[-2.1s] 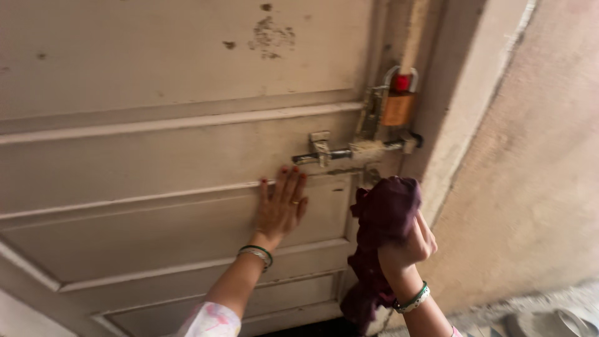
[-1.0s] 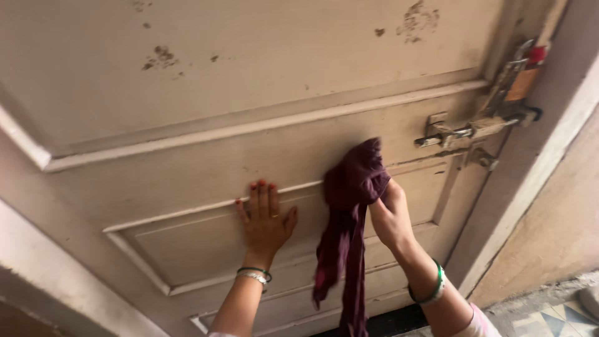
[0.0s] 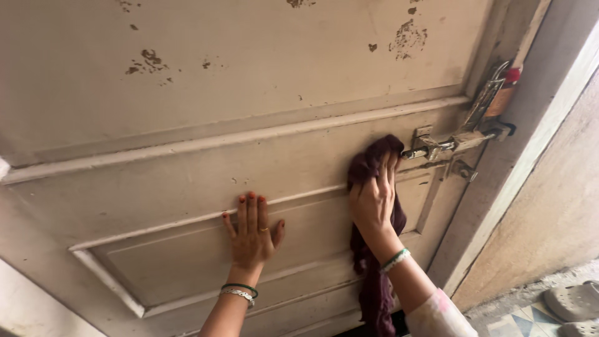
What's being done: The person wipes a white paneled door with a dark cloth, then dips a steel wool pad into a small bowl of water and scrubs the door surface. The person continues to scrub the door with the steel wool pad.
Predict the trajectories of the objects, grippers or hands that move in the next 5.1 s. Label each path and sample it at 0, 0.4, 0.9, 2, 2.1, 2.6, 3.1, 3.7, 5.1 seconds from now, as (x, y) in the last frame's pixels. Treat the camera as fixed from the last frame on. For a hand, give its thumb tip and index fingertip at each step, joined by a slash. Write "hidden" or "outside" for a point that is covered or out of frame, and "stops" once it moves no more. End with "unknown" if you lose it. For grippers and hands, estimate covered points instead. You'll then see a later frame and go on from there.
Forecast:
dark maroon cloth: (365, 239) (363, 235) (347, 210) (330, 230) (305, 232) (191, 252) (285, 255) (324, 247) (236, 287)
left hand: (281, 218)/(260, 195) (282, 220)/(261, 197) (282, 218)/(260, 194) (283, 216)/(260, 195) (278, 217)/(249, 196) (227, 239)/(195, 224) (222, 249)/(185, 236) (224, 260)/(189, 243) (129, 283)/(80, 269)
right hand: (360, 183)/(368, 163) (365, 185)/(380, 161) (305, 196)/(304, 174) (291, 186)/(292, 171) (264, 191)/(262, 174) (75, 217)/(62, 189) (263, 230)/(250, 212) (286, 221)/(280, 209) (189, 249)/(178, 226)

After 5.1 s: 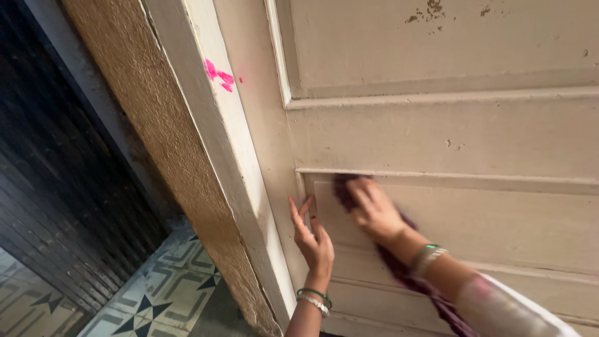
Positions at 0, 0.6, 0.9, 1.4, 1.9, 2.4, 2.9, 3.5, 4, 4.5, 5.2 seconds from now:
dark maroon cloth: (395, 257) (346, 276) (384, 293) (457, 286) (444, 308) (363, 292) (370, 296) (363, 292) (399, 275) (398, 287) (358, 284)
left hand: (313, 219)/(288, 197) (299, 225)/(285, 209) (335, 231)/(332, 212) (359, 229)/(339, 209) (352, 236)/(341, 213) (313, 257)/(309, 240) (321, 258)/(320, 242) (318, 264)/(319, 245) (313, 264)/(314, 247) (311, 266)/(313, 247) (319, 269)/(321, 252)
right hand: (356, 210)/(352, 187) (334, 252)/(328, 241) (386, 276)/(385, 270) (449, 297)/(446, 268) (462, 300)/(462, 285) (363, 267)/(364, 261) (359, 269)/(359, 264) (352, 266)/(354, 263) (363, 263)/(363, 259) (413, 268)/(411, 259) (377, 265)/(371, 249)

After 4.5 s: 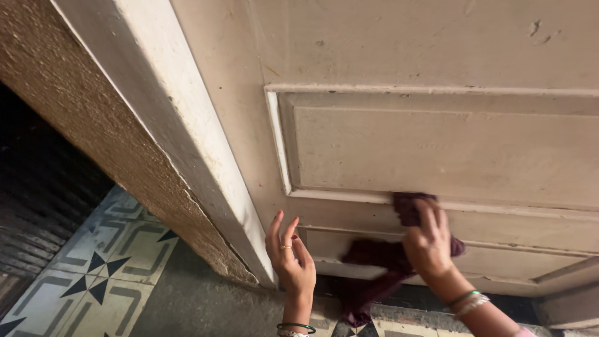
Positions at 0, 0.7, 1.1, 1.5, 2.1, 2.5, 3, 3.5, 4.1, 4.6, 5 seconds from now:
dark maroon cloth: (393, 255) (348, 255) (520, 278) (544, 256) (466, 233) (464, 252) (462, 258) (470, 259) (454, 245) (448, 246) (456, 222)
left hand: (292, 240)/(295, 219) (302, 243)/(305, 224) (325, 247)/(332, 229) (338, 250)/(346, 231) (354, 251)/(355, 218) (363, 251)/(362, 217) (367, 248)/(362, 211) (366, 251)/(364, 213) (362, 245)/(363, 212) (359, 247)/(359, 214) (358, 244)/(358, 211)
right hand: (411, 234)/(409, 224) (370, 232)/(364, 215) outside (470, 231)/(467, 217) (418, 231)/(417, 222) (455, 234)/(457, 218) (456, 226)/(464, 208) (467, 228)/(470, 219) (421, 207)/(419, 199) (432, 215)/(431, 208) (488, 183)/(495, 175)

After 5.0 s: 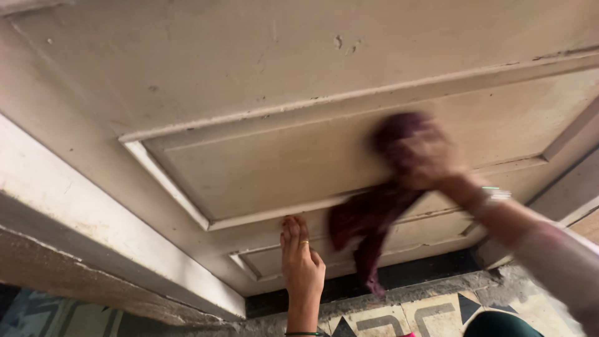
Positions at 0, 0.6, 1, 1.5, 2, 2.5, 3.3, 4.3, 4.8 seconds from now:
dark maroon cloth: (382, 201) (284, 230) (296, 227) (325, 213) (270, 269) (241, 226) (271, 240) (286, 256) (316, 225)
left hand: (306, 247)/(297, 216) (252, 244)/(240, 222) (280, 224)/(242, 205) (310, 175)/(262, 154) (249, 211)/(229, 199) (255, 169)/(214, 136) (296, 199)/(278, 169) (275, 212)/(236, 198) (325, 183)/(301, 158)
right hand: (398, 159)/(400, 152) (244, 208)/(244, 190) (267, 219)/(241, 201) (333, 199)/(332, 195) (382, 105)/(379, 89) (342, 104)/(346, 53) (344, 99)/(350, 52) (351, 100)/(350, 53) (360, 98)/(359, 47)

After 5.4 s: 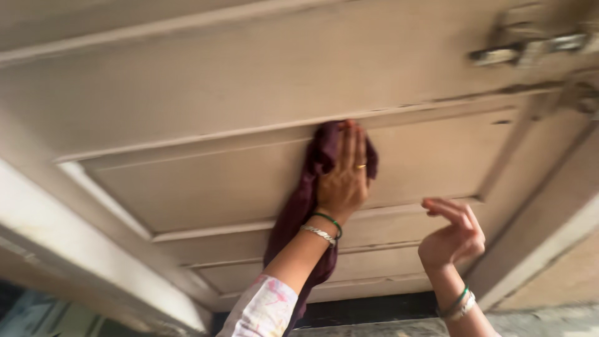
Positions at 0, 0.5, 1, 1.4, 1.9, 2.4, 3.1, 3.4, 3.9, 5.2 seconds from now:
dark maroon cloth: (304, 206) (423, 238) (414, 221) (409, 260) (282, 259) (361, 265) (414, 236) (397, 246) (394, 265) (371, 226)
left hand: (357, 168)/(354, 126) (464, 167)/(479, 129) (461, 174)/(472, 141) (415, 232)/(425, 208) (265, 218)/(257, 187) (337, 231)/(347, 196) (275, 252)/(277, 236) (276, 255)/(277, 239) (265, 258)/(258, 234) (263, 258)/(251, 231)
right hand: (477, 234)/(429, 199) (588, 203)/(506, 186) outside/(530, 187) outside/(531, 183) (425, 220)/(408, 224) (353, 229)/(356, 232) (376, 180)/(384, 163) (407, 160)/(426, 138) (399, 198)/(406, 178) (372, 165)/(379, 134)

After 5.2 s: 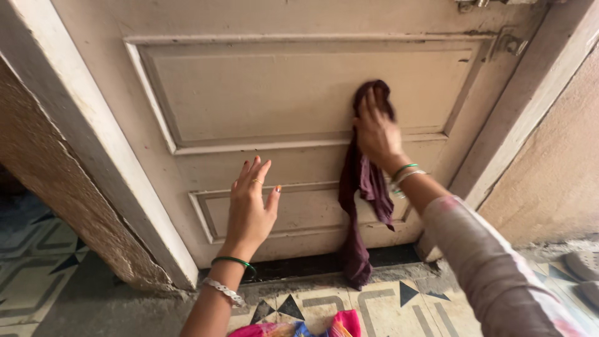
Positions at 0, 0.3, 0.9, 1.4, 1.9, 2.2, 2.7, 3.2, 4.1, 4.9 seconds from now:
dark maroon cloth: (363, 178) (370, 179) (408, 163) (395, 171) (379, 160) (414, 155) (360, 155) (442, 165) (328, 219) (424, 211)
left hand: (277, 188)/(267, 161) (309, 142)/(296, 107) (315, 114)/(326, 47) (315, 120)/(327, 50) (319, 126)/(323, 57) (317, 124)/(324, 62) (304, 119)/(322, 63) (315, 119)/(323, 63) (304, 115)/(319, 67) (291, 119)/(318, 70)
right hand: (366, 122)/(373, 95) (377, 107)/(382, 81) (444, 96)/(452, 77) (410, 99)/(419, 84) (378, 81)/(383, 61) (448, 79)/(452, 54) (386, 81)/(378, 54) (467, 89)/(490, 67) (308, 166)/(299, 149) (436, 165)/(450, 147)

